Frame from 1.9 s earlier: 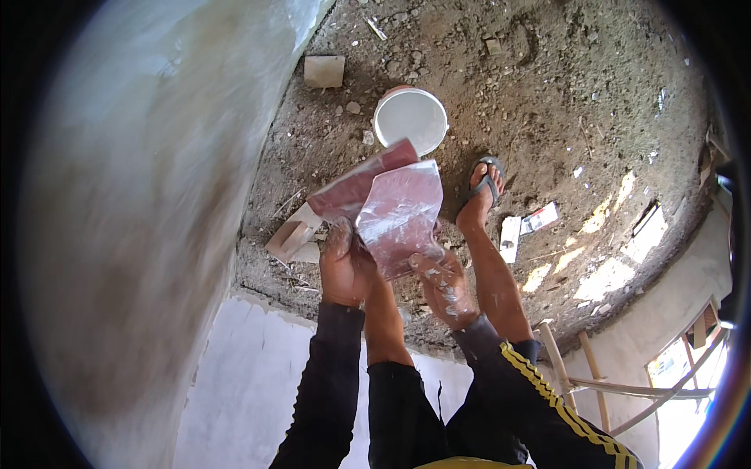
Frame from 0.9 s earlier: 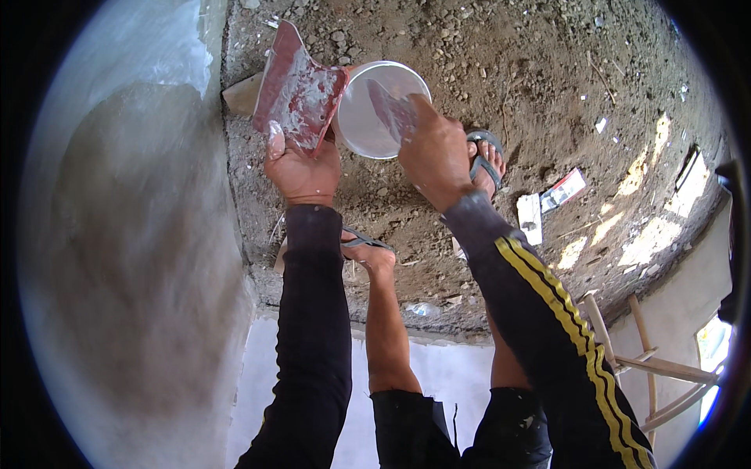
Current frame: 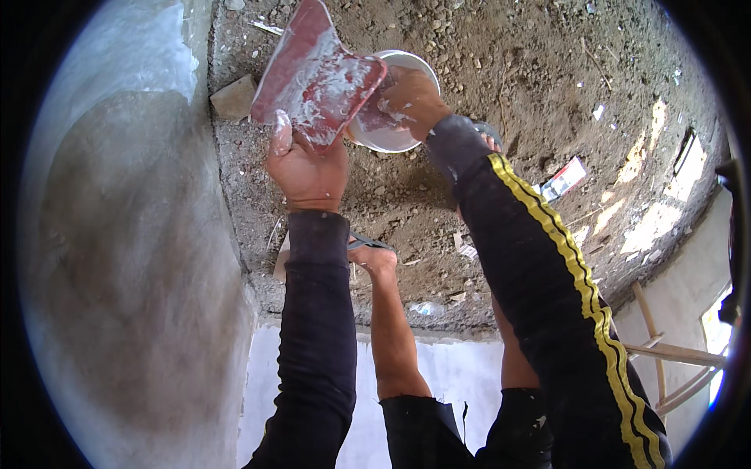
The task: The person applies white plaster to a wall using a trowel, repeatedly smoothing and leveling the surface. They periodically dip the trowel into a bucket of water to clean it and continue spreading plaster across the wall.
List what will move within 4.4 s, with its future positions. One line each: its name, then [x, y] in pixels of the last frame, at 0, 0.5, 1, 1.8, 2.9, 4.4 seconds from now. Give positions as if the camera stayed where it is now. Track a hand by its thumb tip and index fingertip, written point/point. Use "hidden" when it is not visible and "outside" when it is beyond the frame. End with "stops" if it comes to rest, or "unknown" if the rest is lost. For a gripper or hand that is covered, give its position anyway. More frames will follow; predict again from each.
wide red plastic plaster scraper: [315, 77] [248, 113] [279, 168] [330, 185] [354, 179] [280, 197]
narrow red plastic plaster scraper: [375, 108] [384, 127] [370, 163] [291, 214] [375, 149] hidden
left hand: [277, 120]/[293, 94] [226, 150]/[237, 123] [270, 202]/[258, 179] [301, 191]/[309, 168] [316, 193]/[319, 174] [244, 240]/[244, 203]
right hand: [391, 115]/[383, 108] [420, 128]/[417, 106] [444, 158]/[437, 127] [426, 194]/[386, 189] [449, 160]/[427, 133] [315, 248]/[305, 216]

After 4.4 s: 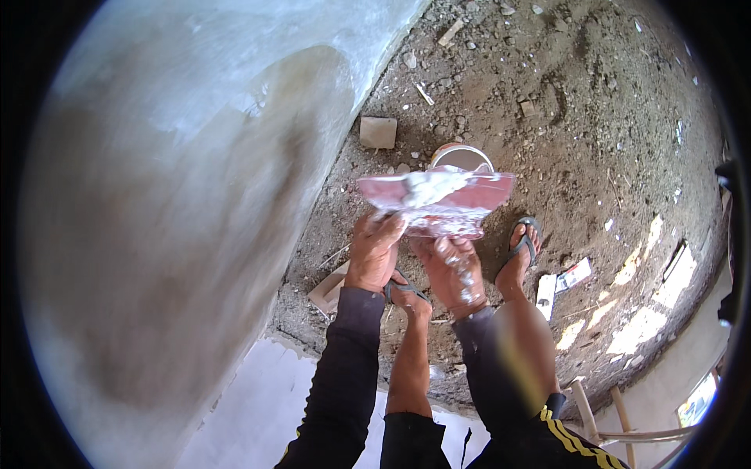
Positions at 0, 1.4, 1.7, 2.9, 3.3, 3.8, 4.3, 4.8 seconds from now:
left hand: [400, 216]/[404, 194] outside/[152, 459] unknown

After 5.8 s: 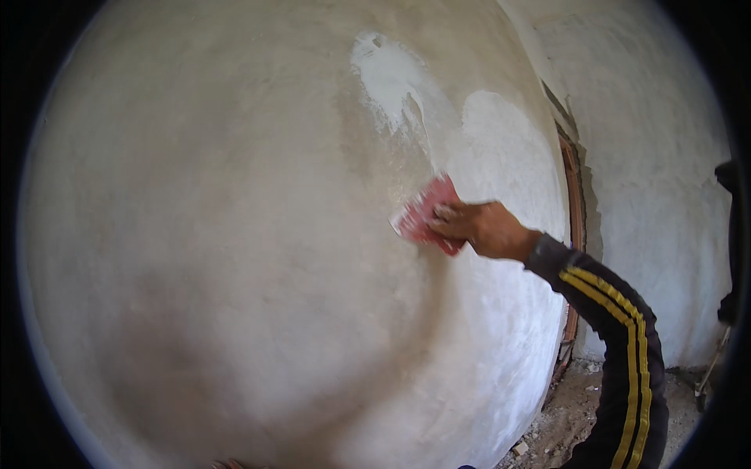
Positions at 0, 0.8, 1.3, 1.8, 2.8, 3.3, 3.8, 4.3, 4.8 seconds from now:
wide red plastic plaster scraper: [429, 215] [366, 33] [415, 40] [432, 52] [376, 10] [377, 10] outside outside outside
left hand: [267, 468]/[229, 459] [351, 456]/[312, 448] outside [211, 437]/[165, 411] [255, 409]/[224, 383] [321, 419]/[297, 402] outside/[208, 454] [181, 463]/[149, 437] outside/[179, 460]
right hand: [461, 229]/[432, 221] [415, 28]/[378, 26] [460, 44]/[429, 34] [466, 71]/[441, 53] [379, 11]/outside [391, 3]/outside outside outside outside

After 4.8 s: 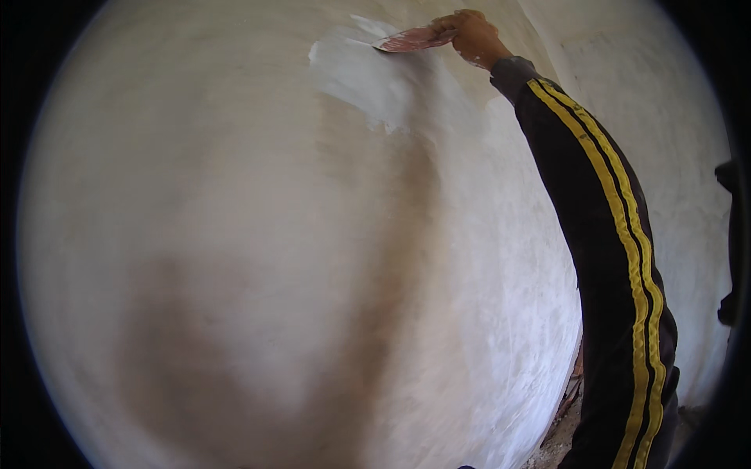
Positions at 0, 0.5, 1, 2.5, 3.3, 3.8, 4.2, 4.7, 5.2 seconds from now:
wide red plastic plaster scraper: [412, 40] [452, 77] [487, 86] [519, 100] [511, 100] [556, 138] [566, 148] [542, 129] [527, 136]
left hand: outside outside/[195, 465] [263, 457]/[232, 439] outside/[251, 462] [359, 455]/[330, 438] [389, 457]/[362, 445] [362, 468]/[332, 457] [373, 465]/[343, 454] [410, 419]/[387, 400]
right hand: [462, 33]/[434, 25] [487, 88]/[466, 80] [512, 98]/[503, 86] [526, 97]/[529, 92] [521, 108]/[518, 94] [567, 152]/[565, 139] [572, 158]/[571, 147] [547, 129]/[543, 118] [534, 146]/[533, 131]

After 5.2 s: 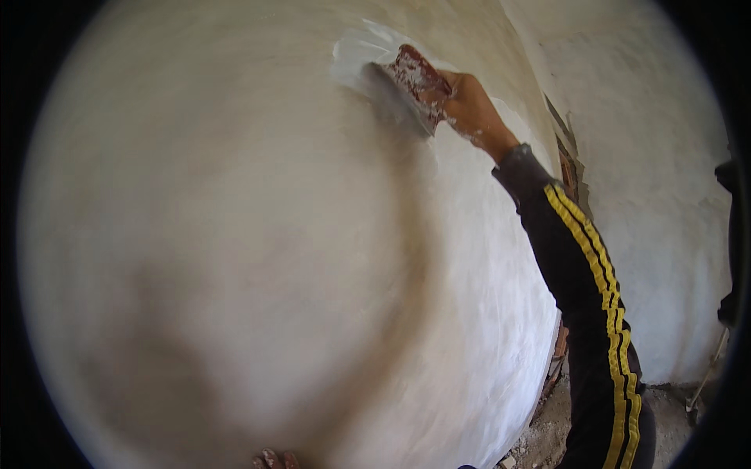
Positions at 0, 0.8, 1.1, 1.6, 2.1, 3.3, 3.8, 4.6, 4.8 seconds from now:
wide red plastic plaster scraper: [412, 88] [430, 252] [510, 182] [419, 167] [514, 155] [485, 149] [504, 159] [402, 109] [411, 164]
left hand: outside/[289, 453] [276, 457]/[231, 444] [280, 466]/[235, 451] [283, 468]/[237, 454] outside/[243, 460] outside outside outside/[267, 464] [310, 468]/[266, 456]
right hand: [422, 98]/[421, 83] [458, 265]/[441, 242] [513, 182]/[510, 176] [443, 175]/[442, 159] [519, 151]/[520, 145] [489, 161]/[490, 151] [507, 161]/[506, 151] [421, 117]/[410, 103] [444, 167]/[429, 156]

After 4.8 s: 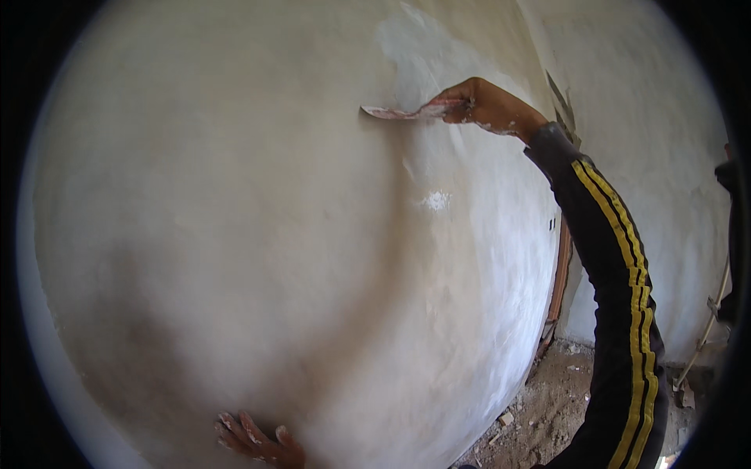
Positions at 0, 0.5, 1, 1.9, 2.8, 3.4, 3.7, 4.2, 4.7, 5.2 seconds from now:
wide red plastic plaster scraper: [411, 113] [465, 280] [455, 214] [453, 95] [402, 78] [402, 66] [461, 183] [466, 237] [496, 285] [479, 343]
right hand: [447, 121]/[432, 107] [489, 283]/[477, 275] [467, 255]/[456, 224] [461, 91]/[475, 81] [433, 104]/[410, 88] [440, 72]/[418, 66] [488, 191]/[470, 185] [480, 269]/[471, 244] [505, 305]/[501, 300] [489, 352]/[486, 352]

